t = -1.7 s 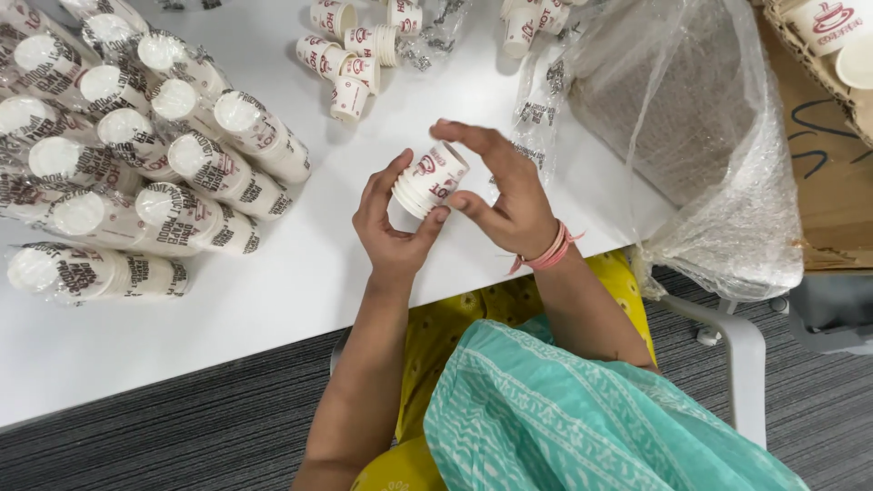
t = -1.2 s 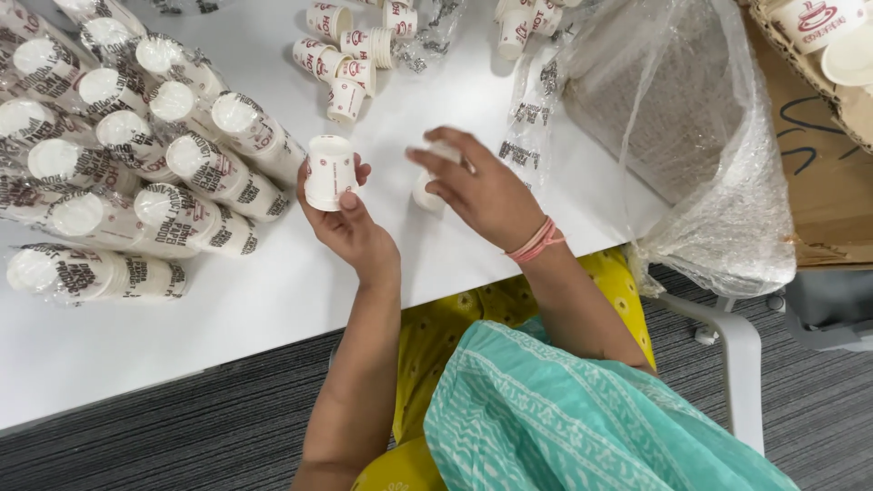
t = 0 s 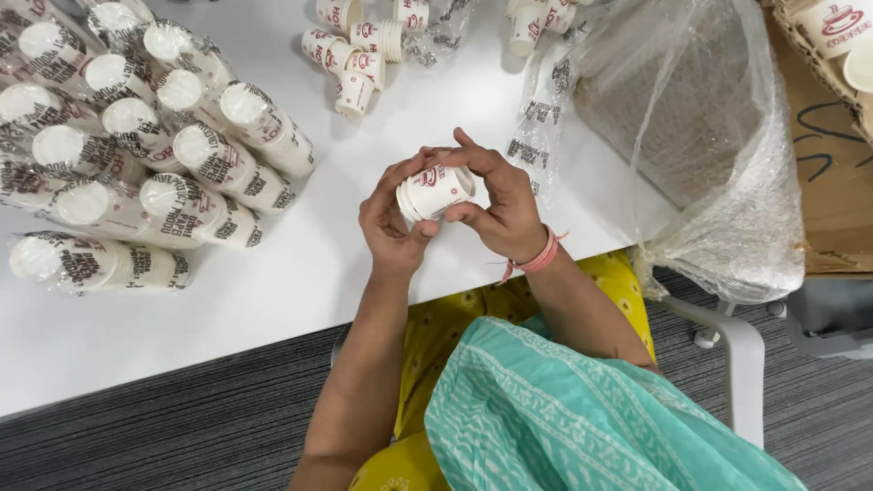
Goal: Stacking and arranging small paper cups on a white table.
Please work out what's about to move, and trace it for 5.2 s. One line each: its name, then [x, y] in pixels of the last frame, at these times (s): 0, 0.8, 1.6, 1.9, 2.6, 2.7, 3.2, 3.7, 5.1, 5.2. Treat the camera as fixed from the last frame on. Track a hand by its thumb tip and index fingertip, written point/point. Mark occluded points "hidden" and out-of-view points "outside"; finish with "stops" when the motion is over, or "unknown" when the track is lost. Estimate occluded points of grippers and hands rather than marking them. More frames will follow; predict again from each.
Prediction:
tall stack of paper cups: [442, 180] [442, 180] [442, 180] [442, 180] [433, 182] [429, 182] [427, 171] stops
short stack of paper cups: [434, 191] [403, 173] [391, 167] [403, 170] hidden hidden hidden hidden hidden hidden
short stack of paper cups: [378, 40] [378, 40] [378, 40] [378, 40] [378, 40] [378, 40] [379, 35] [498, 60] [380, 194] [381, 186]
crumpled printed plastic sleeve: [439, 34] [439, 34] [439, 34] [439, 34] [439, 34] [439, 34] [439, 34] [443, 103] [471, 98] [471, 98]
left hand: [436, 228]/[419, 159] [404, 208]/[382, 148] [407, 195]/[360, 163] [424, 195]/[374, 169] [454, 198]/[408, 135] [458, 198]/[412, 134] [464, 191]/[416, 131] [454, 186]/[397, 127] [410, 216]/[360, 168] [407, 207]/[363, 163]
right hand: [441, 219]/[440, 163] [435, 205]/[434, 143] [445, 186]/[444, 144] [432, 198]/[423, 148] [426, 181]/[419, 148] [432, 181]/[418, 147] [392, 70]/[380, 39] [518, 83]/[518, 48] [449, 166]/[448, 128] [452, 165]/[451, 129]

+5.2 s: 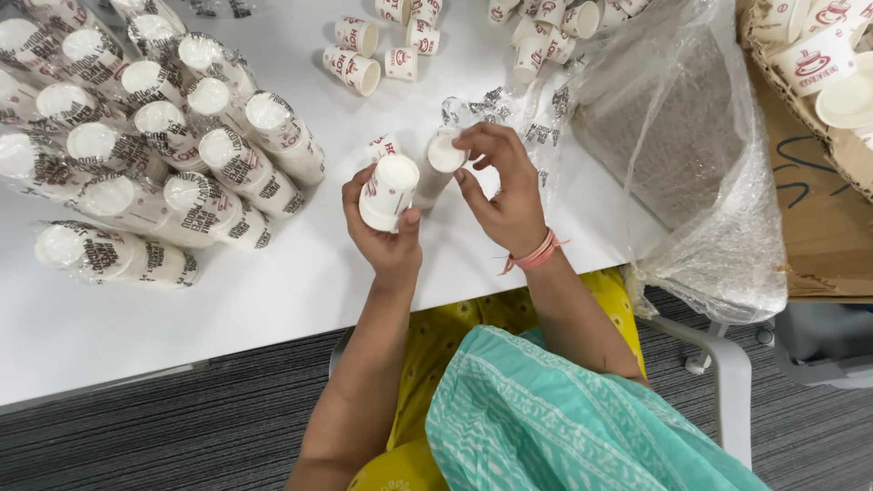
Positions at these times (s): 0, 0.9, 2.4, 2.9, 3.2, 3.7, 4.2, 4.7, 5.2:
short stack of paper cups: [389, 192] [416, 197] [393, 191] [411, 198] [383, 194] [412, 206] [406, 202] [405, 198] [417, 206]
left hand: [412, 214]/[371, 171] [440, 208]/[394, 169] [419, 209]/[372, 170] [446, 215]/[393, 169] [386, 233]/[366, 168] [434, 239]/[394, 172] [423, 235]/[382, 165] [431, 225]/[387, 168] [445, 227]/[391, 172]
right hand: [456, 177]/[457, 143] [431, 214]/[445, 155] [437, 175]/[444, 136] [466, 195]/[486, 143] [434, 191]/[440, 143] [457, 204]/[473, 162] [425, 218]/[432, 165] [476, 201]/[497, 156] [421, 228]/[433, 177]

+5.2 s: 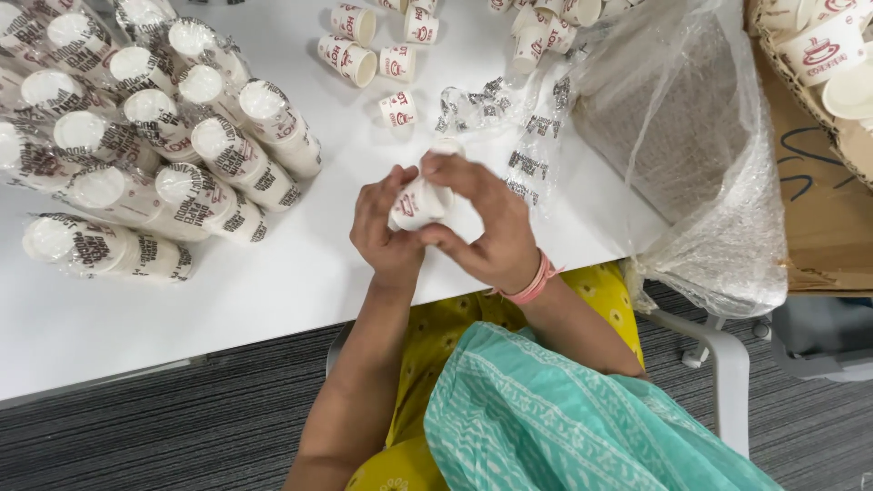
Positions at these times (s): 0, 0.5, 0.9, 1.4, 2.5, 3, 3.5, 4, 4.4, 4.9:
tall stack of paper cups: [445, 161] [445, 161] [445, 161] [445, 161] [445, 161] [445, 161] [445, 161] [445, 161] [445, 161] [477, 177]
short stack of paper cups: [420, 202] [487, 163] hidden hidden hidden hidden hidden hidden hidden hidden
clear printed plastic sleeve: [539, 132] [539, 132] [539, 132] [627, 129] [695, 143] [730, 250] [667, 249] [566, 96] [567, 127] [482, 162]
left hand: [448, 223]/[394, 168] [474, 233]/[369, 165] [462, 208]/[419, 155] [474, 221]/[424, 151] [463, 246]/[455, 254] [507, 298]/[485, 262] [455, 223]/[425, 191] [419, 162]/[415, 151] [424, 169]/[416, 157] [421, 191]/[427, 180]
right hand: [424, 223]/[436, 173] [467, 188]/[490, 154] [493, 164]/[496, 123] [596, 136]/[607, 117] [495, 226]/[499, 152] [509, 213]/[509, 164] [501, 206]/[512, 180] [476, 157]/[476, 143] [490, 176]/[487, 154] [468, 196]/[461, 168]

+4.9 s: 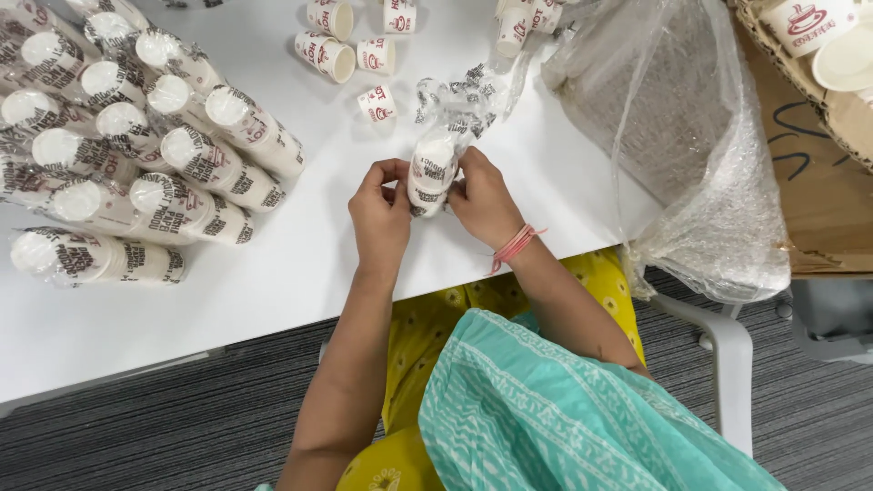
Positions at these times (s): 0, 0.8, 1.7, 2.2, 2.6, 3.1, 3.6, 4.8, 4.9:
tall stack of paper cups: [431, 175] [386, 164] [398, 159] [392, 145] [380, 149] [456, 168] [431, 224] [412, 207] [421, 199]
clear printed plastic sleeve: [436, 158] [377, 157] [394, 157] [391, 146] [379, 150] [454, 169] [429, 226] [410, 209] [419, 201]
left hand: [403, 183]/[409, 171] [402, 194]/[399, 179] [445, 220]/[444, 204] [452, 222]/[449, 192] [456, 219]/[453, 198] [450, 196]/[445, 206] [453, 243]/[435, 178] [457, 213]/[405, 148] [458, 214]/[400, 147]
right hand: [453, 186]/[444, 157] [445, 183]/[440, 167] [447, 184]/[462, 177] [447, 174]/[458, 169] [439, 167]/[449, 161] [492, 154]/[486, 141] [466, 197]/[461, 187] [438, 217]/[423, 195] [443, 201]/[439, 174]

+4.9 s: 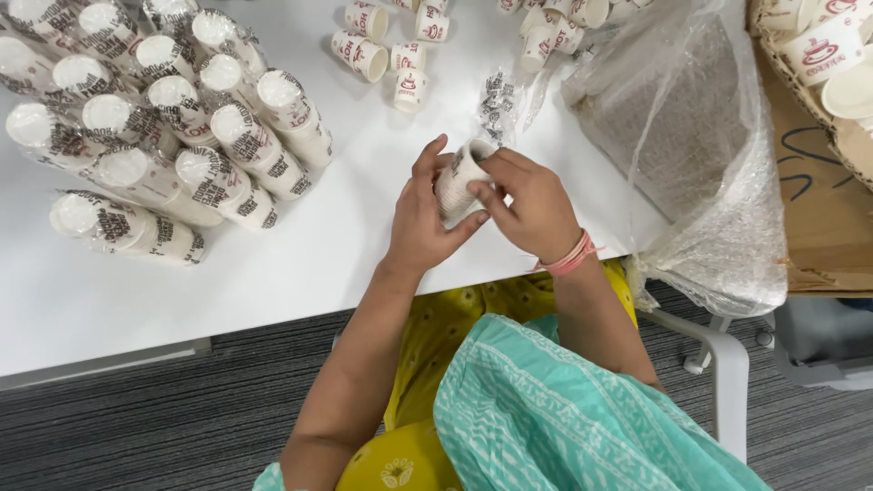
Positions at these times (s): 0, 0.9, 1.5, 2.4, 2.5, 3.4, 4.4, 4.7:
tall stack of paper cups: [464, 181] [320, 161] [276, 143] [298, 140] stops
clear printed plastic sleeve: [464, 181] [320, 161] [276, 143] [298, 140] stops
crumpled printed plastic sleeve: [496, 104] [496, 104] [496, 104] [496, 104] [507, 118] [552, 104] [564, 130] [564, 130]
small printed paper cup: [409, 90] [409, 90] [409, 90] [409, 90] [409, 90] [409, 90] [407, 182] [420, 205]
left hand: [486, 206]/[440, 137] [403, 193]/[359, 191] [361, 174]/[331, 142] [410, 188]/[402, 163] [430, 201]/[425, 176] [435, 199]/[433, 173] [423, 182]/[348, 135] [446, 214]/[404, 142]
right hand: [474, 191]/[472, 167] [355, 198]/[350, 165] [334, 183]/[325, 165] [449, 180]/[444, 165] [465, 173]/[464, 143] [507, 167]/[526, 124] [429, 148]/[416, 117] [410, 101]/[420, 87]

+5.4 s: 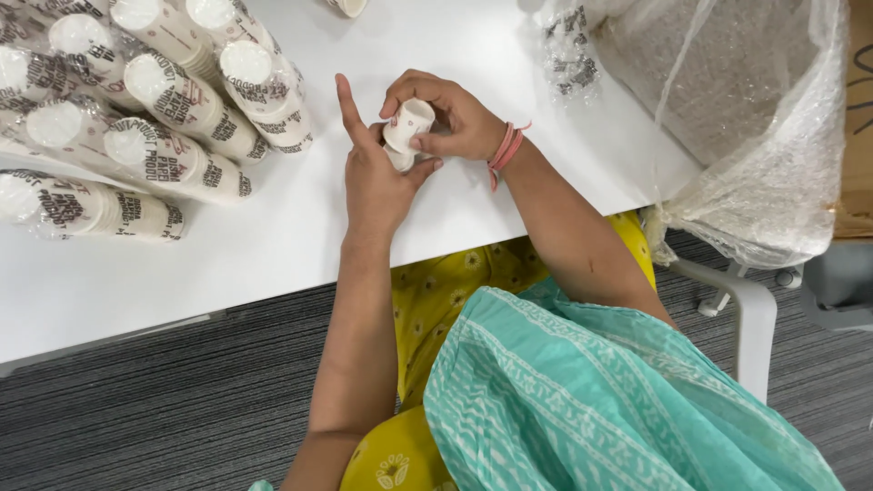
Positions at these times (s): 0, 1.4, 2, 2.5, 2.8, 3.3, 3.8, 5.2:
small printed paper cup: [400, 155] [434, 146] stops
small printed paper cup: [408, 125] [436, 135] [436, 135] [436, 135] hidden hidden hidden hidden
nested printed paper cups: hidden hidden [485, 40] [490, 61] [470, 101] [468, 106] [473, 96] [472, 114]
left hand: [440, 161]/[336, 83] [445, 170]/[411, 105] [445, 165]/[410, 100] [461, 152]/[423, 93] [481, 142]/[436, 80] [485, 134]/[452, 104] [476, 134]/[456, 110] [502, 123]/[472, 98]
right hand: [410, 144]/[387, 121] [518, 1]/outside [468, 57]/[503, 2] [489, 81]/[496, 27] [481, 123]/[472, 73] [481, 121]/[472, 87] [495, 100]/[491, 67] [484, 33]/outside

